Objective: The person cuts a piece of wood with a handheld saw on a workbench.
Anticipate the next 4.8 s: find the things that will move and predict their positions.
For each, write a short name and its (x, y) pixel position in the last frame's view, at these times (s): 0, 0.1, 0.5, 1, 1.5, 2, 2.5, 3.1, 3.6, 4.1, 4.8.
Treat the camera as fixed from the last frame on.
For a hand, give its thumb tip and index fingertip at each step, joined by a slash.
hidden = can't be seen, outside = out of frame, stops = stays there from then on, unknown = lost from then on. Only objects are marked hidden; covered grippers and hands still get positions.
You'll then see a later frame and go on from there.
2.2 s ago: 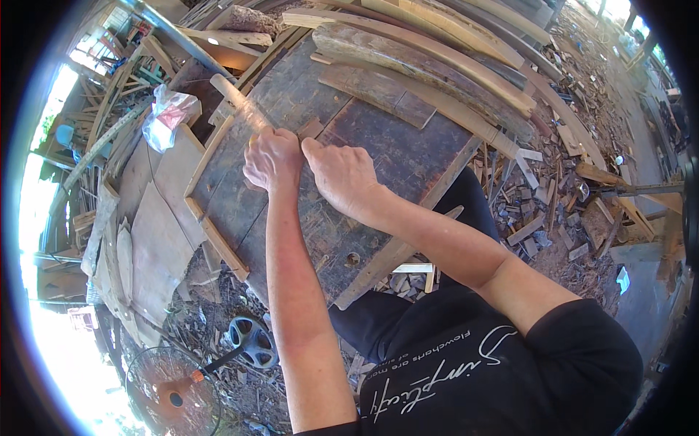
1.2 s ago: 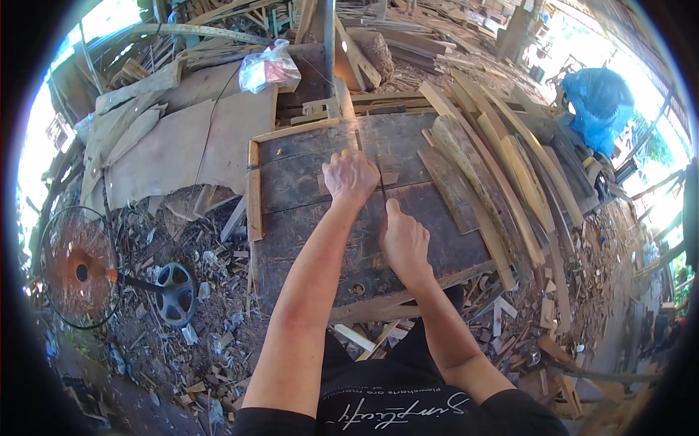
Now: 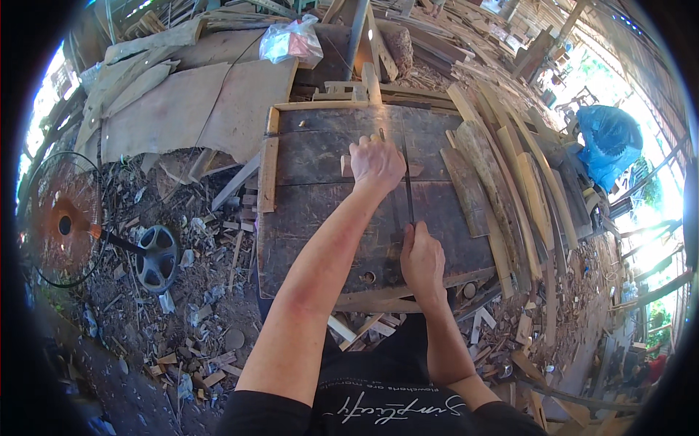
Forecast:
handheld saw: (410, 194) (409, 178) (410, 182) (409, 173) (403, 155) (394, 147) (391, 140) (386, 180) (389, 177) (398, 145) (389, 192)
small reddish-brown wood block: (378, 168) (378, 166) (375, 161) (376, 161) (373, 155) (369, 155) (377, 151) (379, 148) (384, 149) stops
left hand: (394, 153)/(385, 154) (394, 151)/(384, 152) (392, 144)/(383, 144) (391, 145)/(385, 145) (389, 136)/(380, 139) (383, 136)/(374, 138) (380, 135)/(369, 134) (375, 131)/(364, 133) (378, 133)/(368, 135) stops
right hand: (409, 227)/(414, 236) (409, 209)/(414, 219) (414, 222)/(419, 230) (414, 212)/(418, 217) (409, 189)/(415, 197) (397, 179)/(402, 188) (397, 175)/(395, 176) (395, 212)/(393, 213) (395, 212)/(391, 213) (396, 189)/(394, 190) (393, 228)/(391, 230)

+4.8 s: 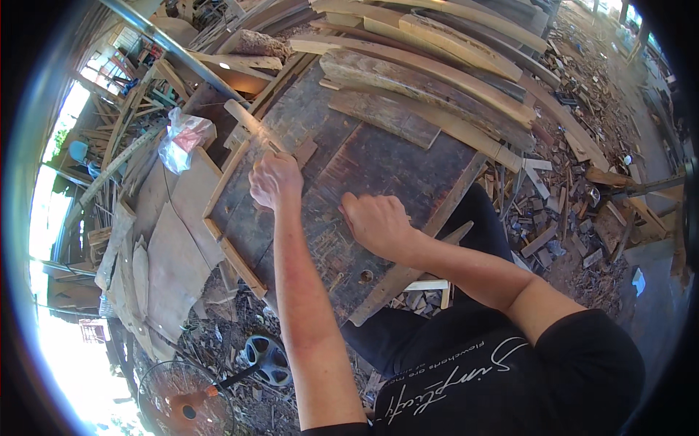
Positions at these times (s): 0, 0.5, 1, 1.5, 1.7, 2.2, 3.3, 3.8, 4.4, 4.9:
handheld saw: (321, 191) (319, 184) (310, 173) (302, 164) (298, 164) (317, 186) (296, 154) (294, 150) (317, 180) (323, 191)
right hand: (354, 213)/(356, 214) (352, 207)/(355, 209) (342, 197)/(343, 197) (330, 186)/(331, 188) (326, 187)/(328, 190) (348, 203)/(351, 203) (324, 175)/(326, 177) (320, 171)/(323, 171) (345, 201)/(351, 200) (361, 216)/(362, 215)

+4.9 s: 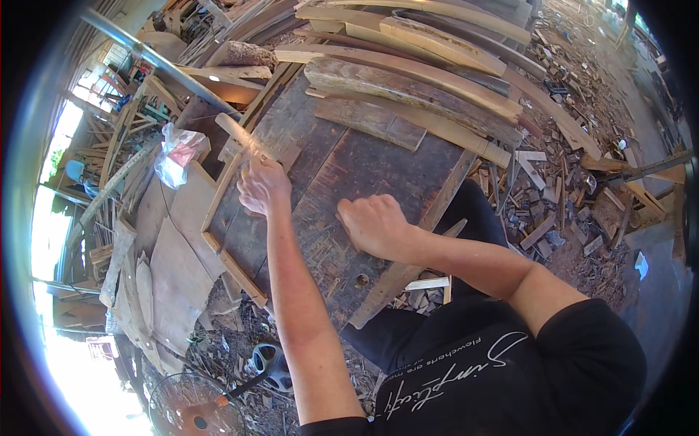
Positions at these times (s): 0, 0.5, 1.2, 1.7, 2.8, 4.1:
handheld saw: (315, 198) (332, 196) (304, 175) (307, 185) (290, 182) (291, 174)
small reddish-brown wood block: (281, 162) (275, 177) (277, 180) (279, 178) (261, 169) (266, 172)
left hand: (262, 162)/(258, 162) (277, 169)/(266, 165) (282, 166)/(276, 169) (284, 165)/(275, 168) (261, 157)/(254, 162) (264, 161)/(260, 164)
right hand: (354, 221)/(355, 220) (369, 228)/(385, 230) (328, 199)/(342, 200) (331, 200)/(343, 202) (324, 200)/(326, 200) (310, 181)/(320, 182)

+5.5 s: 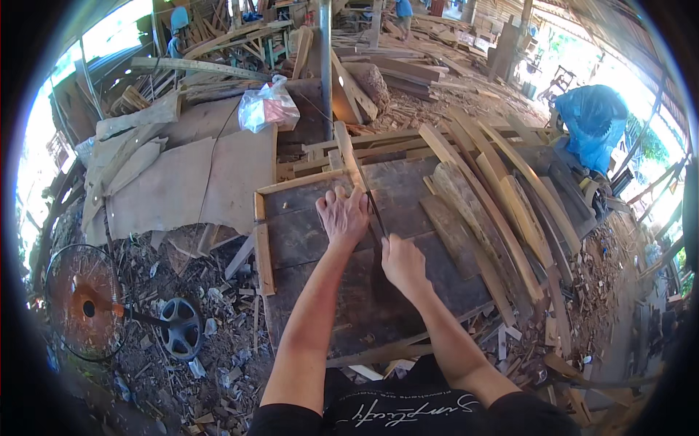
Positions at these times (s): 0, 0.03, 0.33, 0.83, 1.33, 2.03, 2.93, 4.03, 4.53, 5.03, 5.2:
handheld saw: (377, 219) (376, 215) (378, 212) (379, 213) (377, 219) (369, 188) (379, 219) (377, 215) (374, 211) (373, 203) (376, 218)
right hand: (385, 235)/(390, 243) (385, 235)/(390, 243) (384, 227)/(389, 236) (384, 234)/(391, 241) (384, 243)/(390, 250) (381, 213)/(388, 218) (388, 241)/(394, 249) (385, 237)/(392, 243) (380, 233)/(387, 238) (380, 226)/(386, 232) (383, 239)/(389, 244)

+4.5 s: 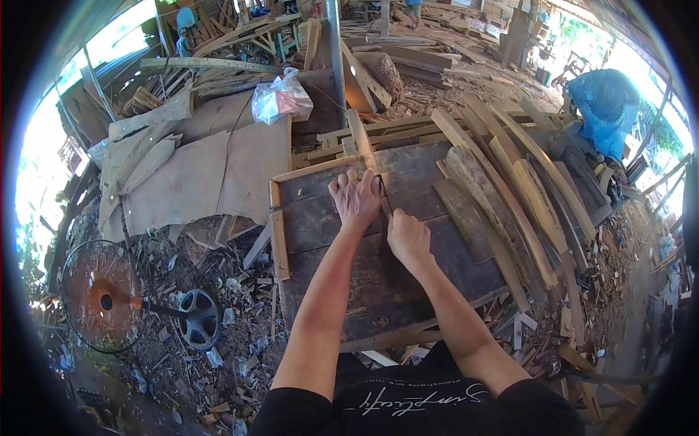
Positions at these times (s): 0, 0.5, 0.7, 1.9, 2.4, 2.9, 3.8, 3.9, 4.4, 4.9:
handheld saw: (386, 196) (384, 188) (388, 204) (378, 173) (381, 171) (381, 177) (386, 197) (386, 203) (383, 187) (382, 189)
right hand: (392, 218)/(398, 223) (392, 211)/(397, 217) (395, 223)/(401, 229) (391, 200)/(393, 205) (389, 195)/(394, 201) (392, 202)/(397, 207) (392, 216)/(397, 222) (394, 224)/(400, 230) (391, 211)/(396, 218) (391, 215)/(397, 221)

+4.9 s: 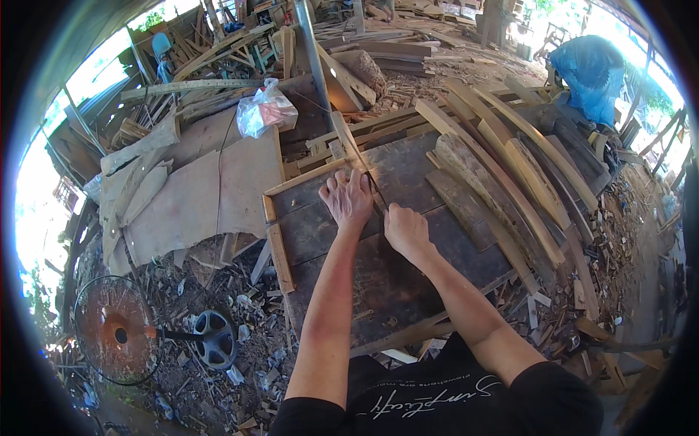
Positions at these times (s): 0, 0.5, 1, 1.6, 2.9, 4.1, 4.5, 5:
handheld saw: (375, 189) (370, 174) (374, 187) (383, 199) (383, 243) (380, 239) (374, 234) (373, 234)
small reddish-brown wood block: (356, 185) (357, 185) (358, 196) (360, 225) (363, 226) (371, 220) (365, 225) (364, 226)
left hand: (365, 176)/(357, 177) (366, 177)/(358, 176) (368, 189)/(360, 188) (371, 215)/(362, 215) (353, 208)/(346, 221) (358, 207)/(348, 218) (365, 226)/(357, 215) (362, 245)/(352, 219)
right hand: (387, 213)/(394, 219) (384, 197)/(386, 202) (382, 207)/(391, 211) (394, 231)/(402, 234) (394, 267)/(400, 268) (396, 271)/(397, 266) (388, 256)/(389, 256) (386, 256)/(387, 255)

